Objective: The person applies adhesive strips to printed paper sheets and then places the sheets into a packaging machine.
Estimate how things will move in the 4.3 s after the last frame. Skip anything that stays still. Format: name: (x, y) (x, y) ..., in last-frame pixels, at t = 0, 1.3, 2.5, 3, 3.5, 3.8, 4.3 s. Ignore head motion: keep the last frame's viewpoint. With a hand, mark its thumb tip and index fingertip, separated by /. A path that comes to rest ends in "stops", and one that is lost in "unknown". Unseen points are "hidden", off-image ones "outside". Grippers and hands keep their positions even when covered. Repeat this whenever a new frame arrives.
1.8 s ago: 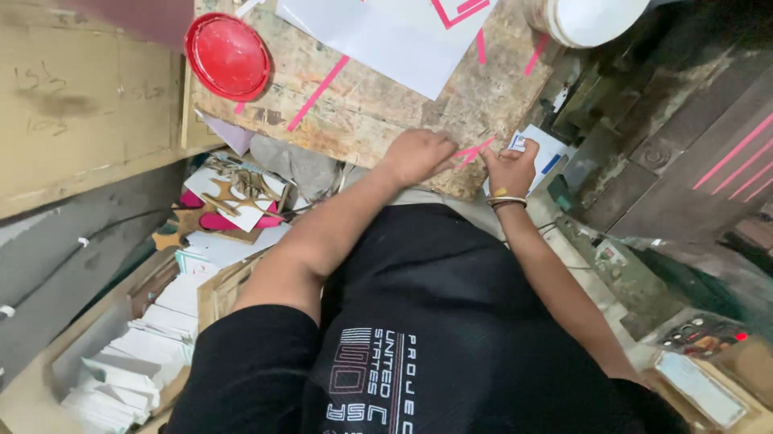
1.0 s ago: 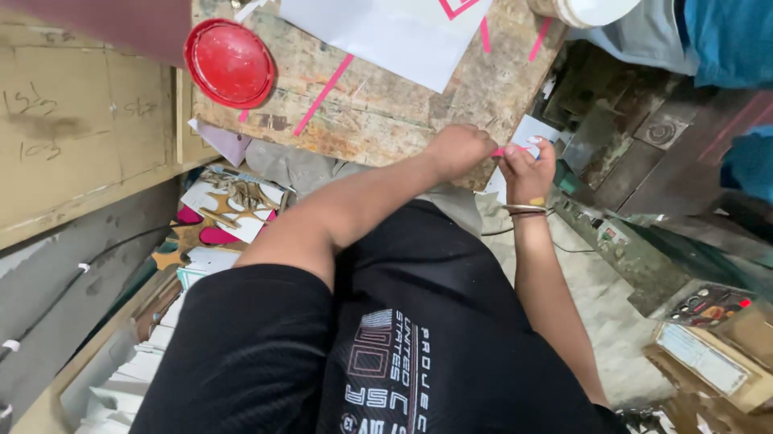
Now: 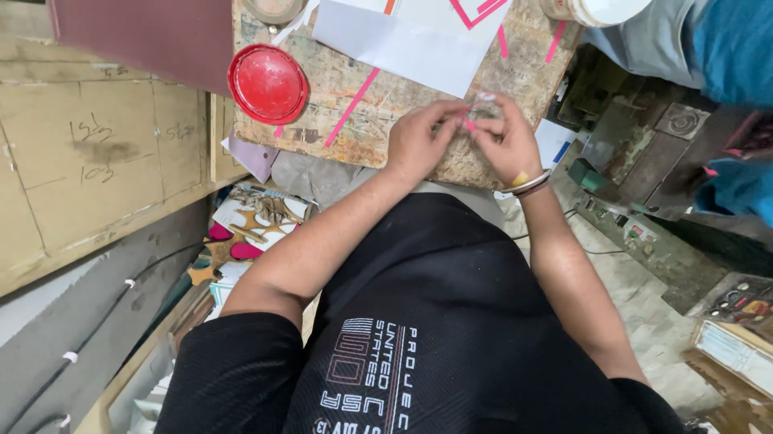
pointed pink strip: (470, 124) (456, 77) (470, 65) (470, 69) (464, 73) stops
left hand: (455, 122)/(458, 107) (449, 76)/(445, 78) (450, 121)/(449, 87) stops
right hand: (474, 131)/(486, 96) (466, 69)/(475, 75) (554, 8)/outside outside (496, 86)/(476, 78) (465, 103)/(462, 69) (471, 103)/(469, 66)

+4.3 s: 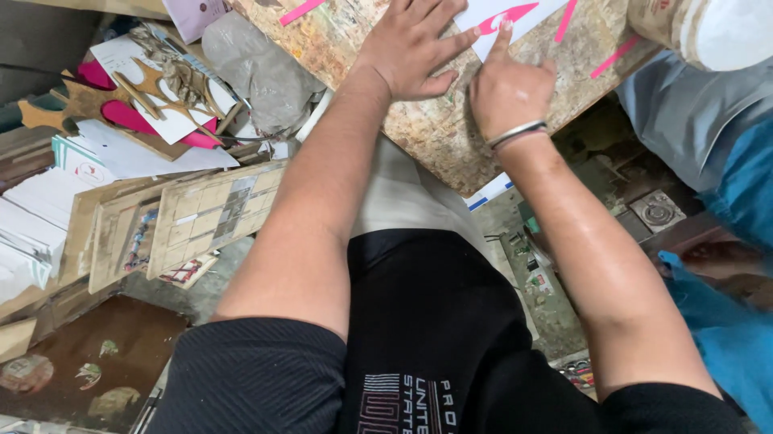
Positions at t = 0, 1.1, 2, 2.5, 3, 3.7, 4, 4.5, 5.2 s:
pointed pink strip: (506, 18) (507, 17) (508, 15) (502, 19) (500, 18) (500, 12) (540, 79) (616, 205) (628, 360)
left hand: (449, 74)/(474, 28) (453, 69)/(471, 27) (450, 73)/(473, 29) (450, 70)/(473, 27) (445, 70)/(459, 34) (442, 75)/(467, 1) (447, 75)/(478, 1) (445, 60)/outside (423, 53)/(441, 10)
right hand: (487, 71)/(512, 20) (532, 17)/outside (478, 62)/(506, 9) (484, 54)/outside (473, 58)/(509, 1) (450, 82)/(467, 34) (530, 108)/(546, 25) (684, 280)/(622, 191) (608, 401)/(623, 357)

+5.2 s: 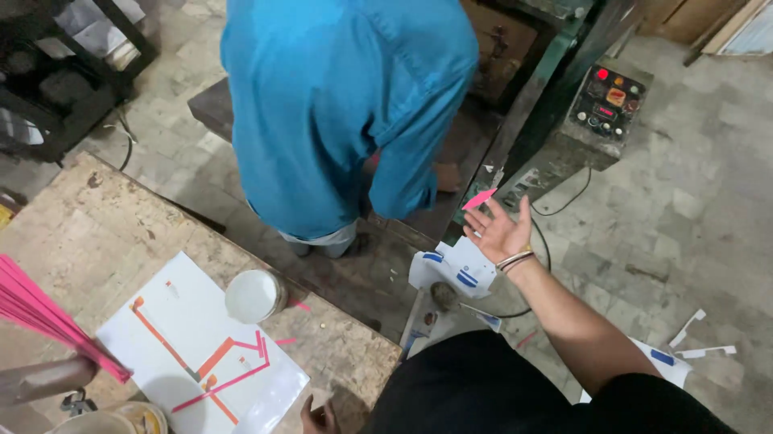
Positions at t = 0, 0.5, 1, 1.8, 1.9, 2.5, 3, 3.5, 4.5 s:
pointed pink strip: (479, 199) (500, 129) (481, 126) (467, 132) (468, 132) (470, 132) (468, 132) (462, 134) hidden
left hand: (328, 397)/(306, 391) (378, 407)/(362, 419) (409, 376)/(394, 387) (422, 382)/(411, 393) (422, 381)/(410, 391) (424, 392)/(414, 403) (424, 391)/(413, 402) (426, 392)/(416, 402) (329, 430)/outside
right hand: (526, 196)/(483, 198) (545, 123)/(502, 131) (525, 110)/(482, 124) (510, 109)/(470, 130) (511, 109)/(471, 131) (509, 111)/(469, 131) (508, 110)/(470, 129) (499, 111)/(461, 131) (349, 303)/(330, 263)

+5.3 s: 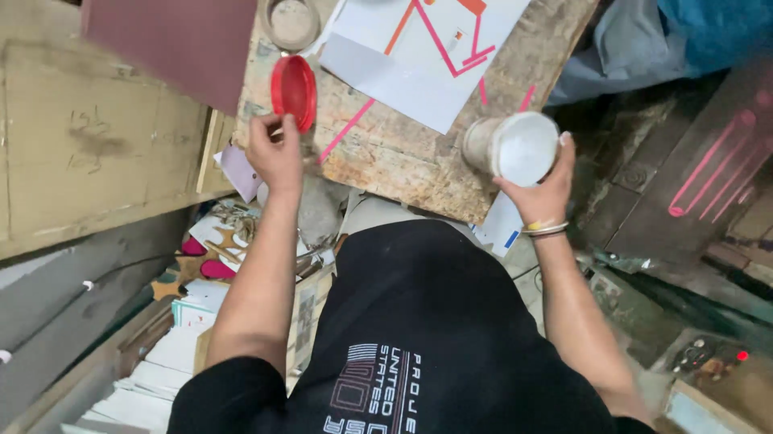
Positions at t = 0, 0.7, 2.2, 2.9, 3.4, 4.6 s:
red plastic lid: (294, 94) (514, 159) (544, 257) (572, 289) (565, 225) (309, 88)
white glue jar: (513, 148) (507, 197) (507, 197) (507, 197) (507, 197) hidden
left hand: (287, 114)/(276, 117) (510, 189)/(514, 132) (518, 345)/(518, 175) (535, 383)/(550, 217) (551, 308)/(572, 161) (340, 129)/(333, 96)
right hand: (496, 178)/(571, 129) (537, 215)/(570, 177) (527, 358)/(634, 276) (680, 346)/(624, 305) (701, 311)/(626, 241) (559, 214)/(536, 201)

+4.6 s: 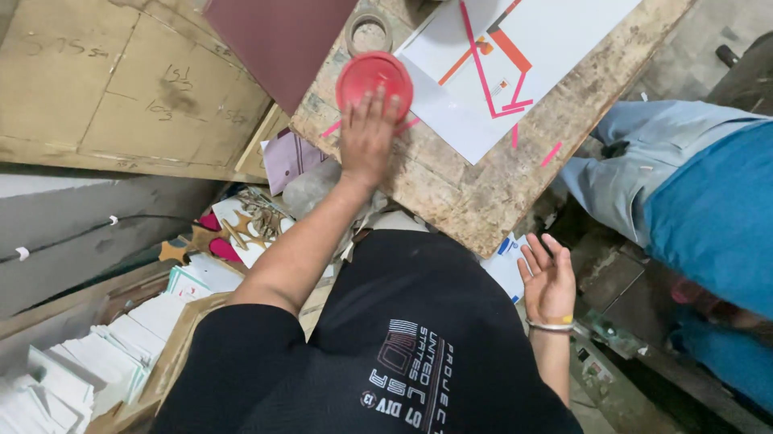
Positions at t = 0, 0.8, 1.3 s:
red plastic lid: (374, 87) (335, 91) (335, 91)
printed white paper sheet: (507, 58) (505, 53) (532, 64)
left hand: (390, 126)/(394, 94) (425, 80)/(389, 85) (458, 110)/(467, 78)
right hand: (566, 249)/(546, 236) (557, 266)/(541, 252) (559, 269)/(545, 254)

